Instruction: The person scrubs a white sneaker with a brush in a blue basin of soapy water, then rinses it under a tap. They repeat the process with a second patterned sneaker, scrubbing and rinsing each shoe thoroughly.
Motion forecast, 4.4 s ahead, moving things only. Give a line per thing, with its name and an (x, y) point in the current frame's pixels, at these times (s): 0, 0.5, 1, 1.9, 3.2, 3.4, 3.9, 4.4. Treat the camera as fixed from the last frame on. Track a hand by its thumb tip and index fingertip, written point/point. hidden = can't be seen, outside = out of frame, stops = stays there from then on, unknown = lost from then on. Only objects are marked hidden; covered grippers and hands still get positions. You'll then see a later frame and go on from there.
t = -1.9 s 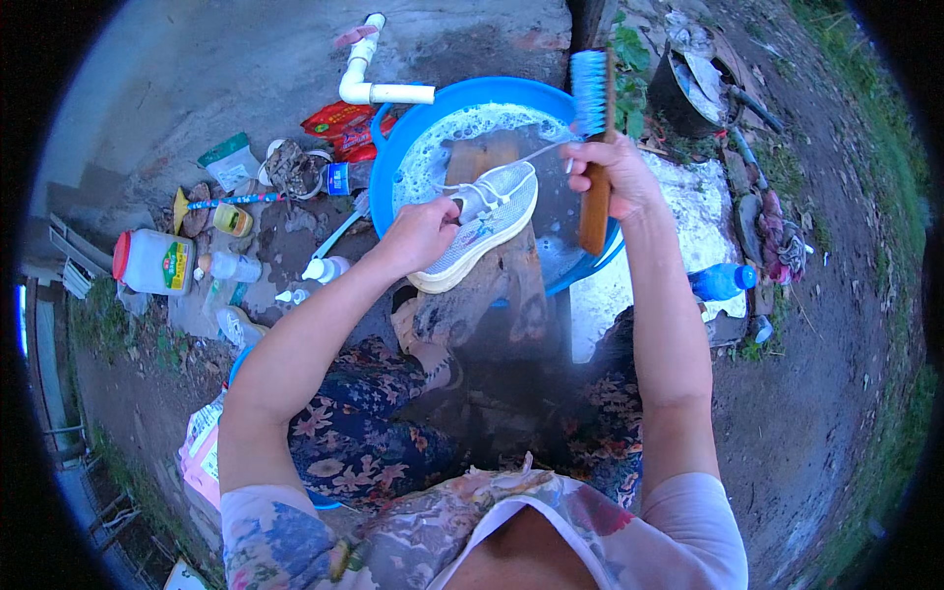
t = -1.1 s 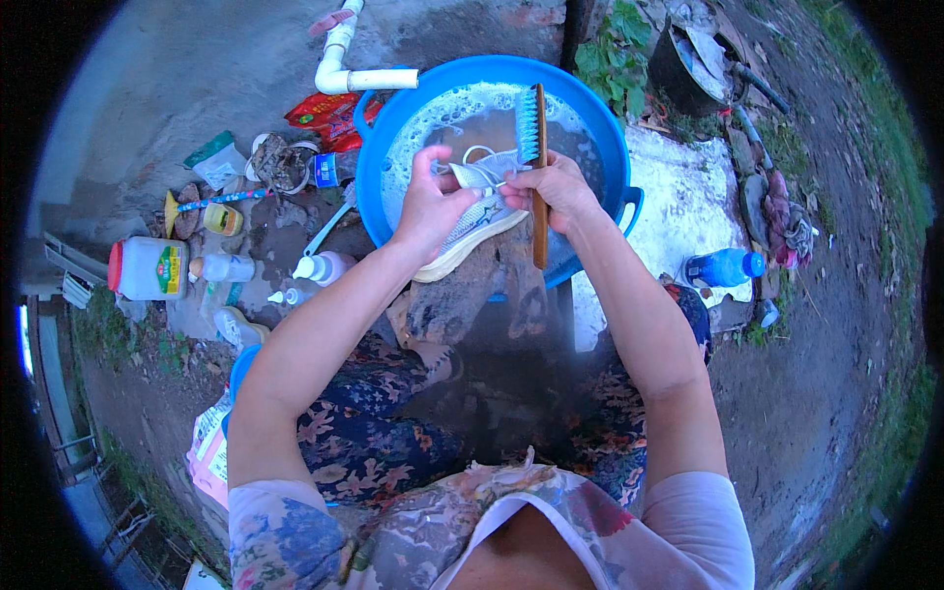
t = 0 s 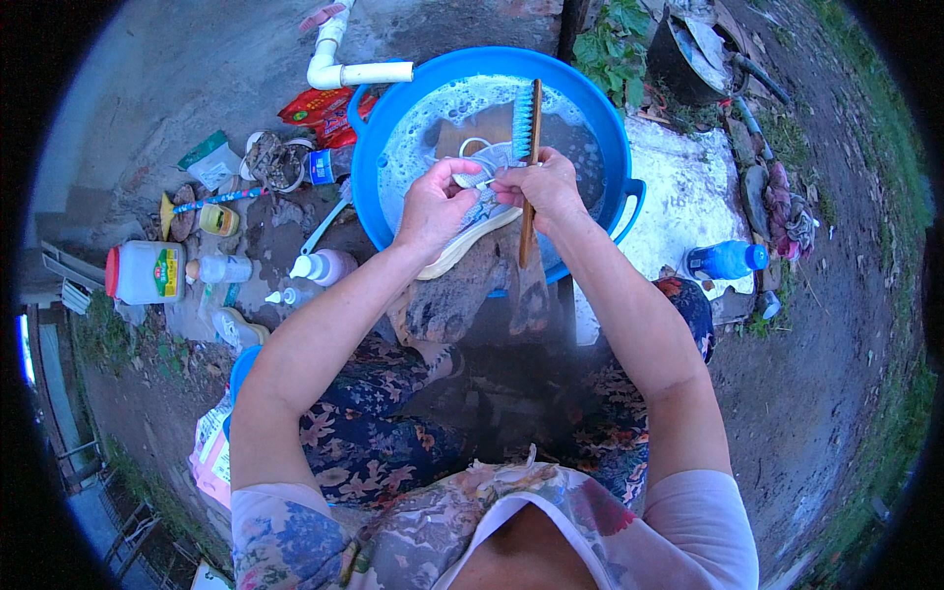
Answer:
white mesh sneaker: (475, 215) (476, 215) (481, 214) (473, 210) (462, 185) (479, 179) (471, 156) (462, 186)
wooden scrub brush with blue bristles: (529, 167) (527, 166) (521, 176) (567, 154) (477, 180) (523, 143) (589, 203) (467, 146)
left hand: (479, 192)/(480, 171) (479, 192)/(480, 172) (480, 197)/(474, 188) (425, 191)/(432, 190) (432, 144)/(454, 142) (456, 148)/(479, 146) (461, 161)/(464, 156) (472, 193)/(477, 184)
right hand: (498, 174)/(515, 156) (495, 176)/(510, 159) (495, 185)/(506, 176) (540, 154)/(552, 146) (481, 200)/(492, 169) (509, 145)/(532, 133) (567, 166)/(578, 179) (463, 160)/(464, 121)

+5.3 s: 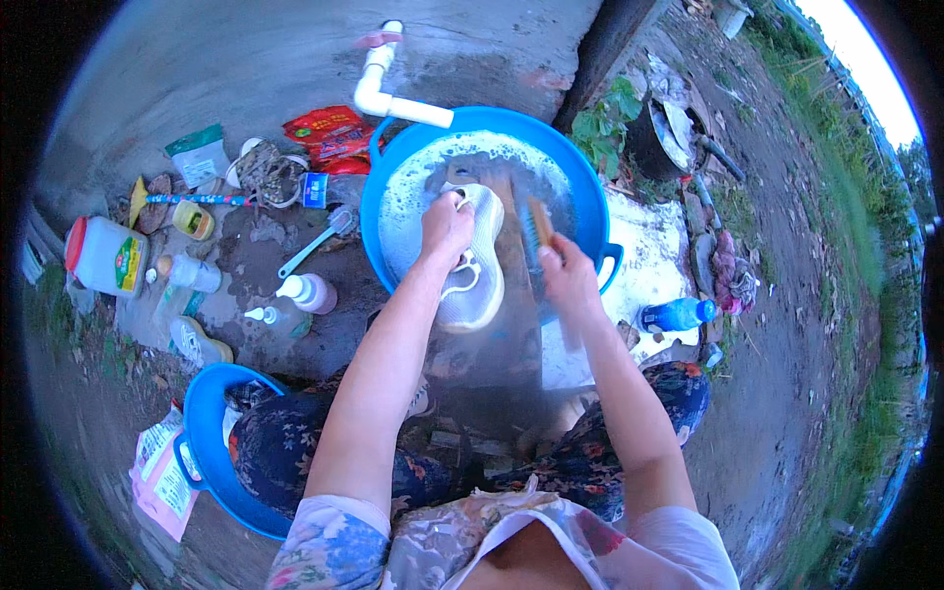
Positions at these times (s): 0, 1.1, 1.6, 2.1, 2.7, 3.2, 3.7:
white mesh sneaker: (472, 260) (475, 277) (474, 284) (480, 269) (478, 282) (467, 284) (446, 248)
wooden scrub brush with blue bristles: (547, 251) (505, 228) (503, 246) (531, 217) (498, 208) (495, 241) (522, 257)
left hand: (470, 204)/(466, 202) (464, 188)/(475, 201) (467, 188)/(476, 202) (466, 182)/(487, 198) (464, 187)/(480, 204) (459, 189)/(469, 201) (477, 216)/(474, 213)
right hand: (537, 250)/(550, 241) (500, 235)/(519, 212) (496, 267)/(519, 240) (524, 217)/(544, 206) (496, 222)/(500, 195) (493, 265)/(499, 234) (531, 250)/(521, 242)

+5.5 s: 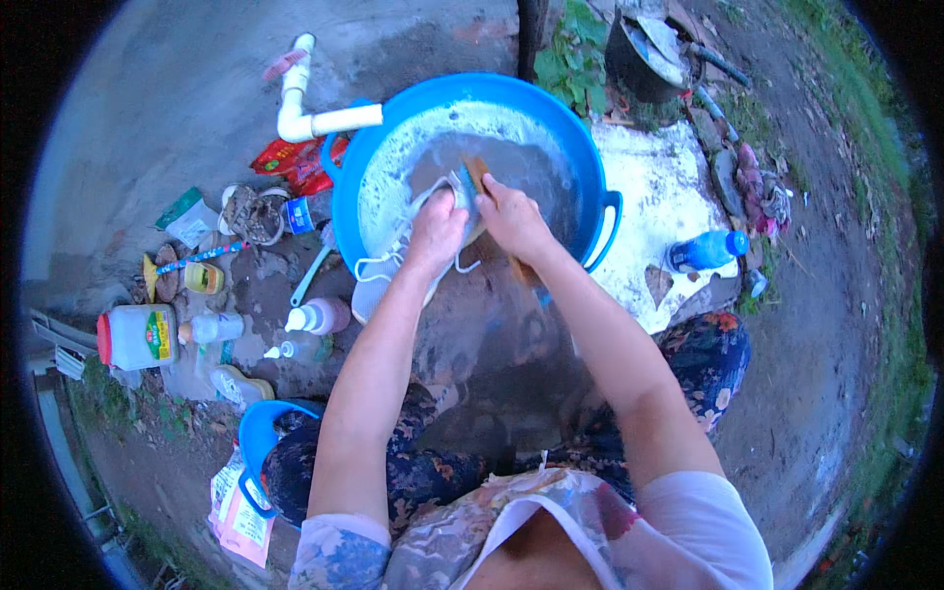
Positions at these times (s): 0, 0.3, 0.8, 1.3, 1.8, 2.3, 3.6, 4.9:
white mesh sneaker: (409, 248) (396, 254) (393, 260) (396, 259) (422, 253) (428, 235) (412, 248) (427, 261)
wooden scrub brush with blue bristles: (488, 204) (477, 193) (462, 199) (478, 210) (515, 208) (498, 203) (443, 187) (425, 240)
left hand: (454, 213)/(460, 200) (455, 216)/(455, 200) (445, 208)/(447, 198) (450, 206)/(445, 210) (401, 273)/(381, 246) (422, 266)/(398, 231) (401, 266)/(385, 228) (411, 264)/(400, 239)
right hand: (476, 198)/(483, 179) (472, 200)/(479, 183) (467, 210)/(472, 182) (482, 217)/(486, 193) (505, 184)/(513, 172) (470, 211)/(477, 180) (450, 217)/(452, 179) (443, 260)/(426, 230)

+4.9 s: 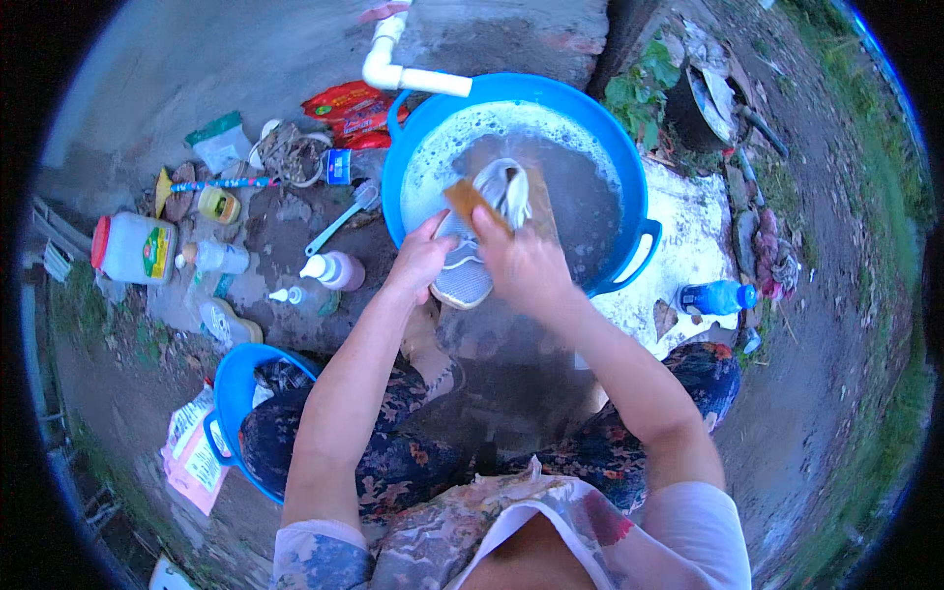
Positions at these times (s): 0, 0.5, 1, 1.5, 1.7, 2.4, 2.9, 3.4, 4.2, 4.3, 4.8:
white mesh sneaker: (475, 239) (498, 238) (505, 236) (498, 239) (504, 231) (480, 203) (508, 125) (511, 166) (514, 196) (521, 197) (534, 203)
wooden scrub brush with blue bristles: (484, 218) (514, 190) (531, 176) (514, 218) (552, 161) (579, 201) (565, 200) (597, 200) (603, 175) (612, 192) (569, 159)
left hand: (460, 237)/(452, 211) (475, 237)/(466, 211) (480, 239)/(470, 214) (478, 237)/(468, 213) (480, 234)/(469, 207) (449, 205)/(451, 186) (506, 154)/(510, 144) (517, 183)/(521, 170) (506, 204)/(514, 203) (509, 219)/(512, 210) (513, 239)/(517, 230)
right hand: (496, 241)/(487, 209) (519, 209)/(517, 177) (521, 181)/(524, 156) (512, 230)/(510, 196) (549, 169)/(556, 147) (564, 178)/(568, 168) (554, 201)/(578, 185) (587, 192)/(595, 188) (585, 172)/(597, 163) (591, 196)/(602, 190) (564, 177)/(576, 154)

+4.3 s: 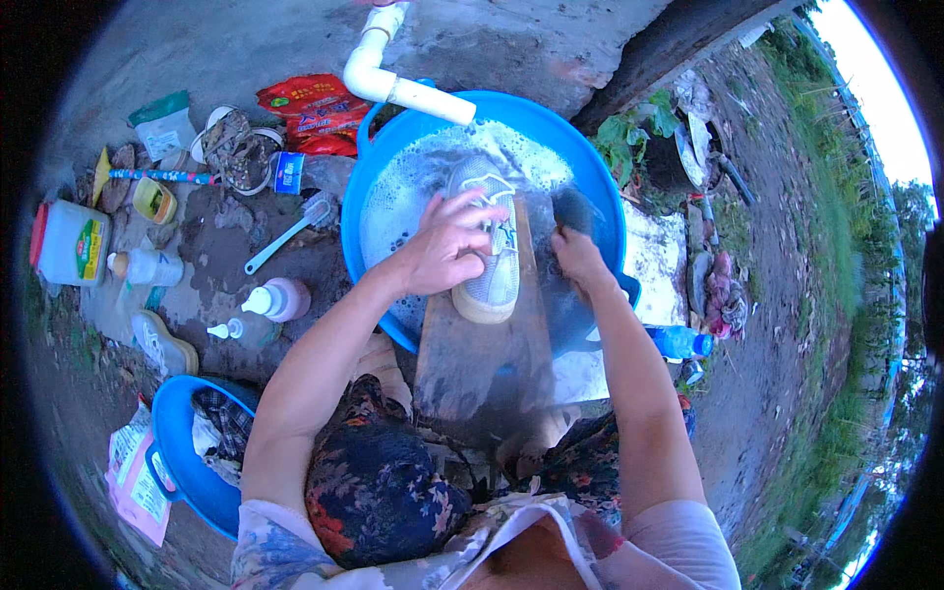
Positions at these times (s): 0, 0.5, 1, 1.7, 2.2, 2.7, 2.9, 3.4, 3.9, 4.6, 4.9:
white mesh sneaker: (487, 240) (499, 247) (489, 251) (504, 248) (495, 244) (496, 232) (489, 241) (478, 211) (496, 225) (473, 239) (488, 239)
wooden scrub brush with blue bristles: (572, 229) (534, 194) (515, 211) (530, 183) (547, 203) (538, 192) (529, 221) (516, 202) (556, 188) (510, 236) (548, 213)
left hand: (472, 265)/(475, 253) (475, 288)/(477, 276) (473, 285)/(474, 271) (477, 287)/(481, 269) (469, 277)/(460, 236) (482, 275)/(479, 267) (477, 280)/(470, 265) (485, 267)/(478, 242) (481, 256)/(469, 233) (461, 220)/(458, 195) (465, 235)/(473, 213)
right hand: (551, 232)/(560, 224) (528, 214)/(542, 189) (520, 233)/(526, 204) (526, 197)/(534, 170) (548, 196)/(556, 188) (527, 200)/(527, 170) (526, 229)/(524, 199) (524, 216)/(520, 188) (553, 191)/(561, 173) (514, 266)/(522, 230) (536, 223)/(548, 200)

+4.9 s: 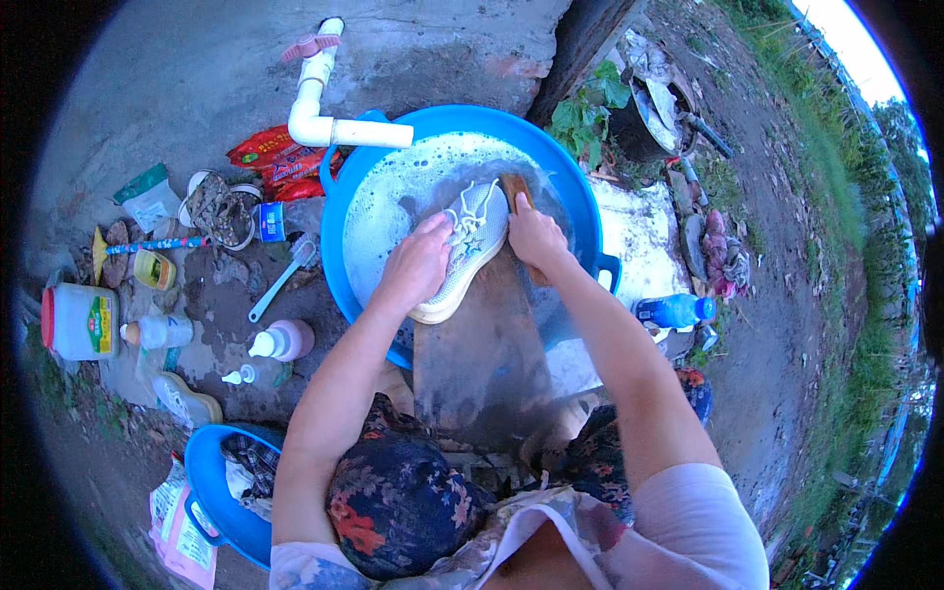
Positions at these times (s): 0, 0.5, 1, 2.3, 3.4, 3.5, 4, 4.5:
white mesh sneaker: (465, 248) (460, 246) (460, 251) (458, 244) (442, 251) stops
wooden scrub brush with blue bristles: (521, 211) (531, 231) (488, 190) (481, 190) (496, 224) (494, 221) (478, 216) (485, 240)
left hand: (441, 249)/(446, 226) (441, 247)/(445, 220) (447, 254)/(462, 239) (442, 279)/(455, 259) (424, 261)/(425, 250) (427, 255)/(427, 245) (428, 274)/(443, 265) (432, 268)/(430, 262)
right hand: (510, 223)/(519, 198) (516, 227)/(525, 207) (484, 221)/(484, 188) (489, 211)/(484, 186) (498, 253)/(500, 226) (506, 247)/(512, 219) (465, 248)/(494, 203) (465, 261)/(488, 227)

